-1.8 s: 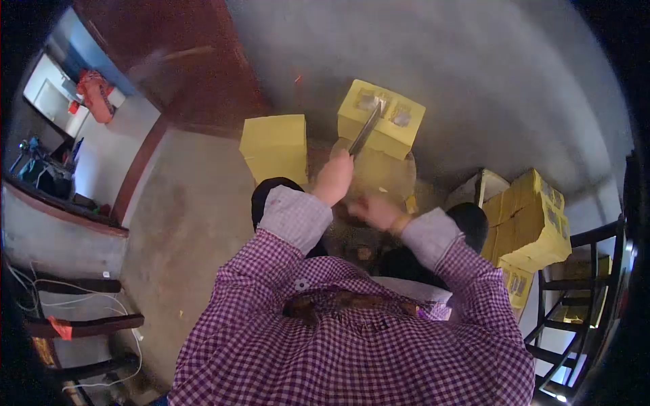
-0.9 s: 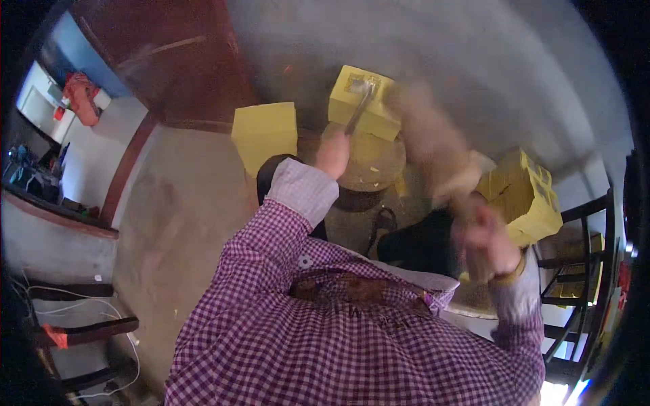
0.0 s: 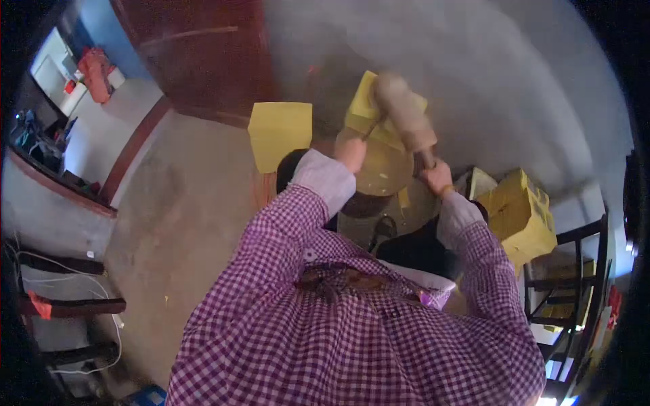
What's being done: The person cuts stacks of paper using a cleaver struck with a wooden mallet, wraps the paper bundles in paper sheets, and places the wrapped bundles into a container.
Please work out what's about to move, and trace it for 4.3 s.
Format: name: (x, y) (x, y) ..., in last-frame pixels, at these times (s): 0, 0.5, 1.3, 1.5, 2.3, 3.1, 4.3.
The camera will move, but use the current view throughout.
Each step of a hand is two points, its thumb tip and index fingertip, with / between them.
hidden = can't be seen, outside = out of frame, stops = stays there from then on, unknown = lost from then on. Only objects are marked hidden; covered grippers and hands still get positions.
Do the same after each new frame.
steel cleaver: (373, 127) (369, 130) (374, 126) (374, 127) (374, 130) (372, 136) (369, 144)
wooden mallet: (408, 120) (400, 122) (492, 18) (443, 103) (412, 70) (464, 48) (355, 176)
left hand: (364, 139)/(357, 142) (367, 152)/(359, 154) (367, 143)/(360, 151) (365, 147)/(357, 154) (368, 154)/(358, 161) (364, 155)/(357, 164) (344, 207)/(350, 191)
right hand: (425, 160)/(431, 149) (423, 163)/(432, 149) (455, 90)/(463, 91) (424, 151)/(429, 141) (434, 141)/(439, 134) (422, 113)/(427, 106) (386, 234)/(390, 222)

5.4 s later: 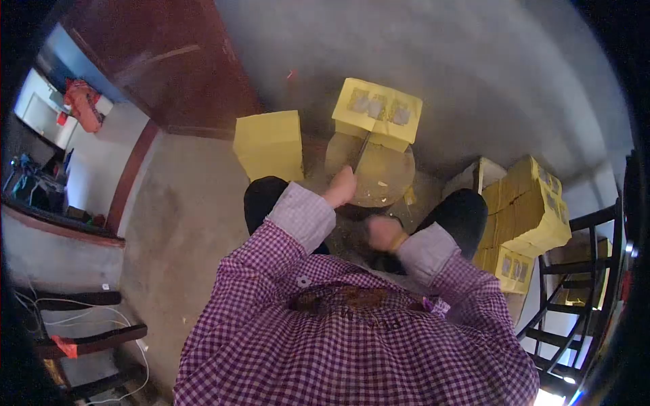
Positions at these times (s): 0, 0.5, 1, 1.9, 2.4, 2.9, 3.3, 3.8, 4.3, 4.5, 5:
steel cleaver: (362, 151) (367, 142) (375, 161) (381, 113) stops
thick stack of yellow foil-printed paper: (377, 113) (377, 113) (377, 113) (377, 108) (379, 109) (375, 107) (375, 106) (346, 129) (364, 123) (381, 105) (376, 108)
left hand: (359, 174)/(352, 176) (354, 166)/(346, 169) (338, 184)/(330, 177) (371, 132)/(368, 133) (350, 93)/(349, 98) (343, 93)/(350, 102) (348, 91)/(339, 82) (343, 115)/(379, 95) (344, 111)/(389, 78) (339, 76)/(335, 50) (353, 98)/(357, 104)
right hand: (369, 230)/(372, 224) (391, 131)/(389, 111) (400, 117)/(405, 103) (420, 104)/(403, 112) (410, 106)/(401, 114) (405, 105)/(390, 114) (399, 114)/(393, 121) (359, 132)/(381, 98) (403, 98)/(389, 98) (429, 97)/(402, 93) (423, 113)/(396, 113)

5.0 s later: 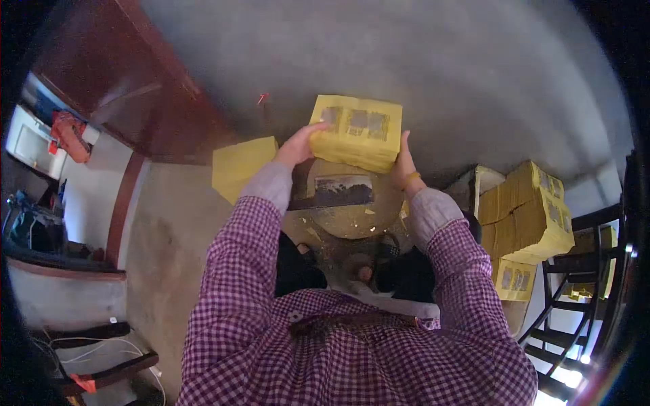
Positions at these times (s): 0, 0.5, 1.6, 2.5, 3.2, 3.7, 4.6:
steel cleaver: (341, 191) (341, 191) (341, 191) (341, 191) (344, 179) (343, 168) (348, 151)
left hand: (327, 124)/(334, 128) (313, 105)/(335, 116) (310, 122)/(328, 130) (319, 203)/(312, 173) (332, 220)/(328, 221) (333, 207)/(327, 206) (335, 193)/(330, 191)
right hand: (409, 132)/(379, 133) (411, 127)/(382, 126) (414, 125)/(384, 129) (381, 121)/(384, 110) (369, 159)/(377, 133) (368, 159)/(376, 133) (358, 172)/(368, 152)

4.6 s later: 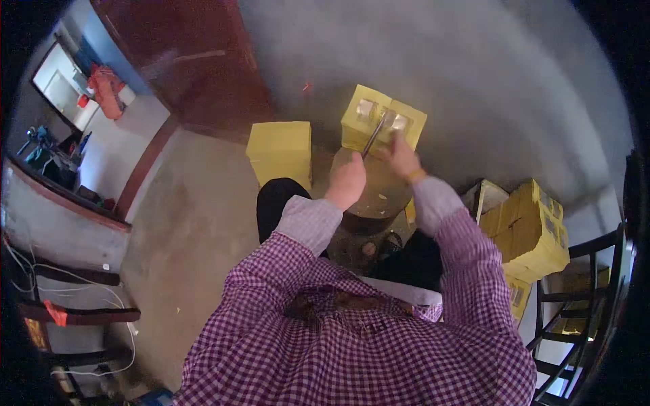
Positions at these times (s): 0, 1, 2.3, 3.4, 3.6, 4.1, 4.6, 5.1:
steel cleaver: (374, 135) (374, 134) (372, 141) (372, 142) (373, 144) (369, 154) stops
wooden mallet: (365, 248) (429, 236) (541, 51) (516, 79) (401, 122) (390, 139) (400, 121) (414, 95)
left hand: (358, 164)/(354, 163) (361, 160)/(354, 163) (363, 164)/(359, 169) (362, 167)/(359, 176) (362, 165)/(357, 168) (363, 170)/(358, 175) stops
right hand: (379, 155)/(390, 141) (440, 284)/(439, 273) (455, 83)/(457, 89) (440, 107)/(445, 109) (420, 172)/(425, 166) (419, 166)/(427, 159) (418, 168)/(418, 155) (408, 159)/(409, 158)

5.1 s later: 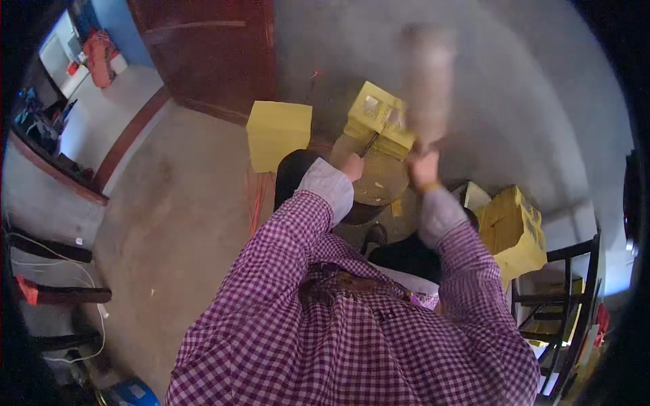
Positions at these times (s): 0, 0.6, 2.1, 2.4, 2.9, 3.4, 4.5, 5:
steel cleaver: (370, 144) (358, 163) (368, 149) (368, 140) (359, 159) (370, 162) stops
wooden mallet: (428, 93) (381, 126) (361, 232) (366, 222) (366, 222) (366, 222) hidden hidden
thick stack of yellow foil-printed paper: (382, 120) (382, 120) (382, 120) (382, 120) (382, 120) (382, 120) (388, 118) (392, 184)
left hand: (364, 161)/(357, 164) (347, 188)/(345, 186) (360, 171)/(353, 172) (357, 159)/(349, 159) (347, 182)/(340, 181) (343, 164)/(345, 155) (366, 100)/(369, 110) (355, 189)/(351, 143)
right hand: (412, 149)/(413, 149) (397, 178)/(399, 174) (369, 242)/(373, 237) (377, 180)/(385, 162) (400, 138)/(397, 119) (412, 127)/(421, 136) (412, 124)/(401, 127) (419, 230)/(418, 202)

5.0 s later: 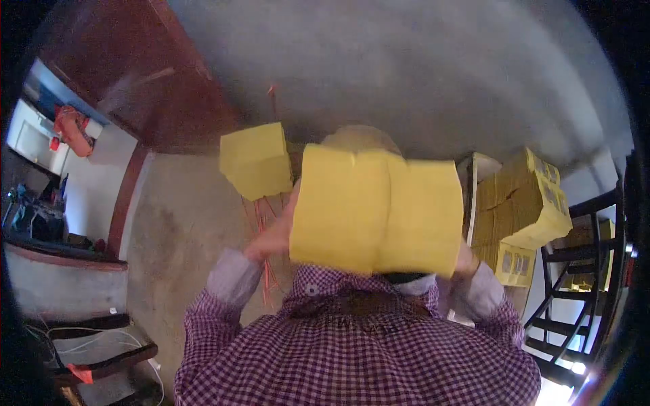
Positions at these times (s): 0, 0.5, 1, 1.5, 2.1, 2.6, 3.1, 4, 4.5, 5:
thick stack of yellow foil-printed paper: (375, 211) (369, 294) (363, 292) (363, 292) (360, 311) stops
thin sheaf of yellow foil-printed paper: hidden hidden hidden hidden (366, 265) (364, 259) (360, 270) (367, 188) (363, 255) (366, 260)
left hand: (327, 241)/(313, 180) (294, 279)/(295, 246) (288, 255)/(317, 239) (293, 252)/(300, 233) (343, 270)/(330, 259) (360, 268)/(350, 257) (352, 269)/(350, 263) (335, 203)/(337, 202) (359, 247)/(361, 212) (358, 263)/(346, 252)
right hand: (416, 258)/(412, 219) (443, 282)/(425, 245) (448, 271)/(412, 242) (461, 261)/(414, 248) (403, 273)/(397, 240) (375, 268)/(381, 256) (376, 270)/(378, 263) (412, 176)/(388, 169) (375, 259)/(368, 235) (371, 265)/(380, 254)

